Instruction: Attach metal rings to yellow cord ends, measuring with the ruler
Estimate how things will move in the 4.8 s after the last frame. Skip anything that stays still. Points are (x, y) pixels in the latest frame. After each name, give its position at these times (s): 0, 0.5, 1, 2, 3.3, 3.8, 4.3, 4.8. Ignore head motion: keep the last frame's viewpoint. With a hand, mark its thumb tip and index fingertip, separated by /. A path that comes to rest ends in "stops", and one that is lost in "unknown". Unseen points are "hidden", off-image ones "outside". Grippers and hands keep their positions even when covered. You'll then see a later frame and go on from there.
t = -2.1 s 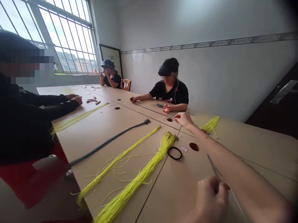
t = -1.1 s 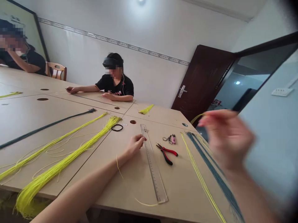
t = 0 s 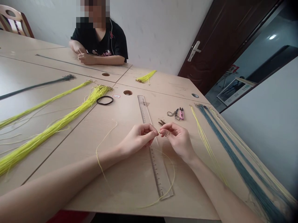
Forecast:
left hand: (158, 133)/(157, 138) (161, 135)/(158, 140) (160, 133)/(158, 139) (162, 136)/(159, 142) (159, 140)/(158, 144) (163, 142)/(160, 148) (163, 144)/(160, 149) (163, 139)/(159, 146)
right hand: (160, 130)/(160, 132) (162, 129)/(163, 130) (160, 134)/(159, 134) (164, 139)/(164, 141) (164, 140)/(162, 141) (164, 141)/(164, 147) (166, 142)/(166, 148) (168, 142)/(166, 144)

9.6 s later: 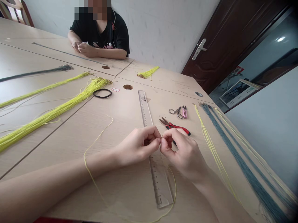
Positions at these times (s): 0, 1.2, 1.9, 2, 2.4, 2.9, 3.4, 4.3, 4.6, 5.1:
clear plastic ruler: (154, 154) (154, 154) (154, 154) (154, 154) (154, 154) (154, 154) (154, 154) (154, 154) (154, 154) (153, 147)
left hand: (161, 142)/(159, 147) (160, 142)/(159, 147) (160, 142)/(159, 147) (161, 142)/(158, 147) (162, 141)/(159, 147) (162, 139)/(159, 145) (159, 143)/(156, 148) (157, 133)/(156, 139) (156, 133)/(155, 139) (151, 132)/(151, 137)
right hand: (165, 139)/(166, 144) (165, 139)/(165, 144) (164, 139)/(165, 144) (164, 139)/(165, 144) (164, 140)/(165, 143) (164, 138)/(164, 141) (161, 140)/(164, 144) (161, 142)/(157, 137) (155, 147)/(152, 144) (151, 151)/(151, 141)

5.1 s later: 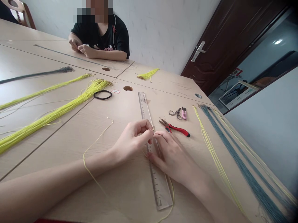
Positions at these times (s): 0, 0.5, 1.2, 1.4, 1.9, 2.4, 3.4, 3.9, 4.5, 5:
single yellow cord: (162, 219) (166, 214) (128, 183) (127, 178) (128, 172) (126, 173) (183, 214) (186, 212) (188, 210) (181, 192)
clear plastic ruler: (153, 149) (155, 148) (157, 141) (158, 142) (158, 140) (161, 143) (158, 144) (153, 146) (156, 149) (172, 138)
left hand: (151, 134)/(151, 138) (151, 131)/(150, 136) (154, 133)/(151, 139) (154, 133)/(151, 139) (152, 129)/(148, 136) (154, 130)/(149, 137) (153, 130)/(149, 137) (155, 134)/(150, 140) (157, 139)/(153, 146) (156, 136)/(152, 144)
right hand: (151, 152)/(151, 143) (153, 154)/(150, 132) (156, 147)/(154, 133) (159, 148)/(156, 134) (165, 150)/(160, 137) (159, 145)/(158, 134) (160, 134)/(161, 127) (151, 138)/(153, 127) (147, 150)/(149, 142) (169, 136)/(160, 127)

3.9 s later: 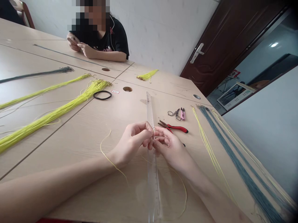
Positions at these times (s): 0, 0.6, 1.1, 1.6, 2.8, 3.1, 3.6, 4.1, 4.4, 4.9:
single yellow cord: (183, 209) (185, 207) (179, 189) (136, 151) (160, 188) stops
clear plastic ruler: (152, 146) (155, 148) (170, 138) (239, 115) (229, 147) hidden hidden hidden hidden hidden
left hand: (154, 134)/(149, 140) (156, 139)/(152, 146) (155, 136)/(151, 144) (138, 114)/(132, 121) (157, 125)/(154, 135) (157, 130)/(155, 139) (157, 135)/(156, 143) (156, 141)/(158, 147) (156, 142)/(156, 149) (157, 143)/(156, 150)
right hand: (151, 138)/(153, 128) (146, 149)/(148, 142) (167, 136)/(160, 127) (232, 116)/(247, 105) (170, 158)/(173, 144) (193, 145)/(192, 133) (193, 157)/(193, 145) (193, 156)/(192, 147) stops

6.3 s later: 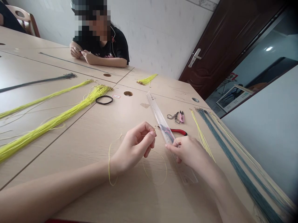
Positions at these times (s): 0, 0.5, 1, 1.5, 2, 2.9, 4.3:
single yellow cord: (159, 184) (160, 184) (160, 185) (160, 185) (160, 188) (164, 191) (161, 195)
clear plastic ruler: (168, 135) (167, 135) (163, 137) (161, 137) (156, 138) stops
left hand: (155, 132)/(153, 140) (155, 133)/(153, 142) (156, 132)/(153, 141) (156, 132)/(153, 141) (159, 138)/(156, 146) (163, 142)/(158, 149) unknown
right hand: (168, 145)/(176, 156) (165, 146)/(173, 153) (162, 145)/(167, 142) (161, 146)/(159, 134) (161, 141)/(157, 142) (163, 146)/(162, 145) (170, 128)/(168, 131)

